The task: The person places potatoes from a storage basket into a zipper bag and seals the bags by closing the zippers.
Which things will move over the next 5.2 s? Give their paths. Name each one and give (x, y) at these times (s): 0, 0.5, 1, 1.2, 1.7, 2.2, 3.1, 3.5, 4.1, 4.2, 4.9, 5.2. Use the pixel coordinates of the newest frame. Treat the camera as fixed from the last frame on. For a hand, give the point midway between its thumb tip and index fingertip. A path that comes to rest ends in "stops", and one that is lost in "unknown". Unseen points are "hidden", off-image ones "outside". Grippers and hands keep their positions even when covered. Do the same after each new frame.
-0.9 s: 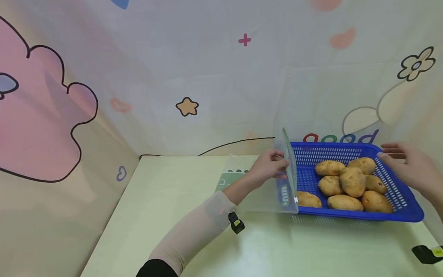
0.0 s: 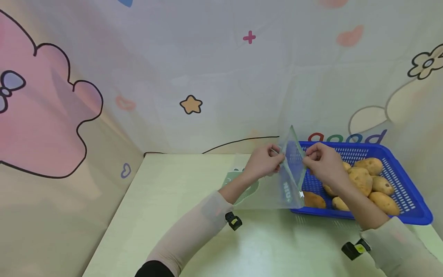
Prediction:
clear zipper bag with green print: (267, 183) (265, 172) (267, 176) (267, 177) (269, 183) (267, 184) (262, 183) (261, 183) (261, 184) (261, 184) (260, 184) (260, 177)
blunt oblong potato: (311, 201) (311, 201) (311, 201) (311, 201) (311, 201) (311, 201) (310, 196) (324, 167) (287, 160) (286, 160) (270, 181) (266, 175)
left hand: (281, 154) (253, 146) (259, 152) (258, 151) (266, 174) (264, 169) (268, 159) (268, 159) (269, 159) (270, 159) (267, 159) (265, 155)
right hand: (303, 157) (314, 154) (308, 161) (307, 162) (310, 163) (307, 162) (299, 191) (313, 165) (283, 158) (283, 159) (297, 163) (322, 168)

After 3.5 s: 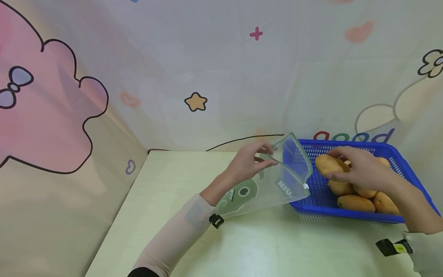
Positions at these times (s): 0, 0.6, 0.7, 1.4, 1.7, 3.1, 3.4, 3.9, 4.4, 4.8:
blunt oblong potato: (331, 166) (293, 159) (292, 159) (276, 180) (271, 174) (268, 178) (268, 180) stops
plump yellow potato: (365, 185) (365, 185) (365, 185) (365, 185) hidden (331, 157) (299, 156) (285, 173) stops
right hand: (319, 163) (288, 157) (288, 158) (302, 162) (328, 167) (324, 156) (297, 154) (293, 159) (326, 169) (332, 177)

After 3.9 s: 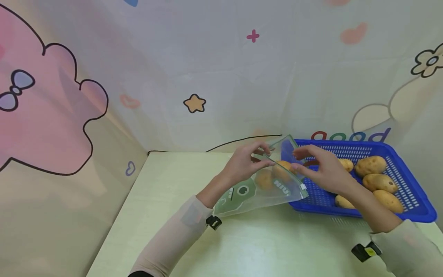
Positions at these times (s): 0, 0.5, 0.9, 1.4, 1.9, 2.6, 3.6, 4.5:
blunt oblong potato: (265, 180) (264, 181) (265, 181) (264, 181) (263, 180) (258, 183) (252, 184) (252, 185)
plump yellow potato: (282, 171) (283, 172) (283, 172) (283, 172) (281, 173) (276, 174) (269, 177) (268, 179)
small round potato: (338, 185) (338, 185) (340, 183) (328, 168) (290, 151) (292, 156) (275, 159) (275, 161)
speckled oval potato: (342, 165) (342, 165) (342, 165) (342, 165) (342, 165) (342, 165) (342, 165) (325, 166)
right hand: (291, 158) (324, 168) (330, 176) (319, 164) (287, 149) (299, 152) (314, 160) (318, 163)

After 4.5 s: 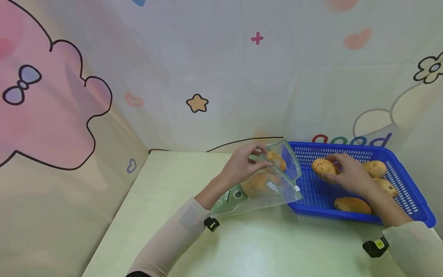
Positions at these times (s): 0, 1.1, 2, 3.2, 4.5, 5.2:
clear zipper bag with green print: (259, 182) (259, 182) (263, 161) (260, 177) (260, 180) (260, 181)
speckled oval potato: (325, 168) (284, 176) hidden hidden hidden hidden
long slim potato: (353, 205) (353, 205) (353, 205) (353, 205) (327, 164) (289, 160)
left hand: (268, 158) (268, 159) (235, 129) (273, 148) (273, 153) (274, 152)
right hand: (318, 165) (297, 165) (304, 119) (313, 167) (321, 159) (286, 156)

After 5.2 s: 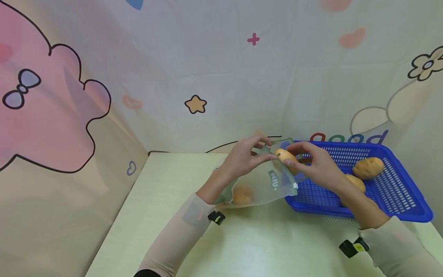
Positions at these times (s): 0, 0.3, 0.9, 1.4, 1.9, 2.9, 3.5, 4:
long slim potato: (287, 158) (269, 179) (246, 178) (246, 178) (246, 179) hidden hidden hidden
large golden potato: (371, 202) (371, 202) (371, 202) (351, 201) (320, 174) (253, 185) stops
oval potato with dark spots: (352, 185) (352, 185) (352, 185) (352, 185) (352, 185) (352, 185) (340, 178) (337, 177)
right hand: (284, 155) (292, 156) (339, 183) (345, 196) (320, 166) (292, 157) (329, 165) (331, 170)

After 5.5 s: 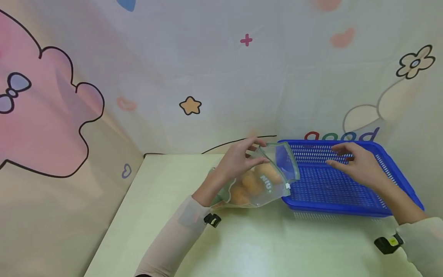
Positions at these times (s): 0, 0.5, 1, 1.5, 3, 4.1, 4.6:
clear zipper bag with green print: (254, 179) (254, 179) (254, 179) (254, 179) (253, 178) (255, 166) (255, 166)
dimpled oval potato: hidden (359, 165) (356, 167) (315, 150) (285, 169) hidden hidden
left hand: (267, 153) (267, 153) (266, 153) (267, 152) (262, 149) (234, 124) (249, 164)
right hand: (323, 154) (346, 157) (351, 164) (316, 149) (294, 166) (286, 131) (282, 123)

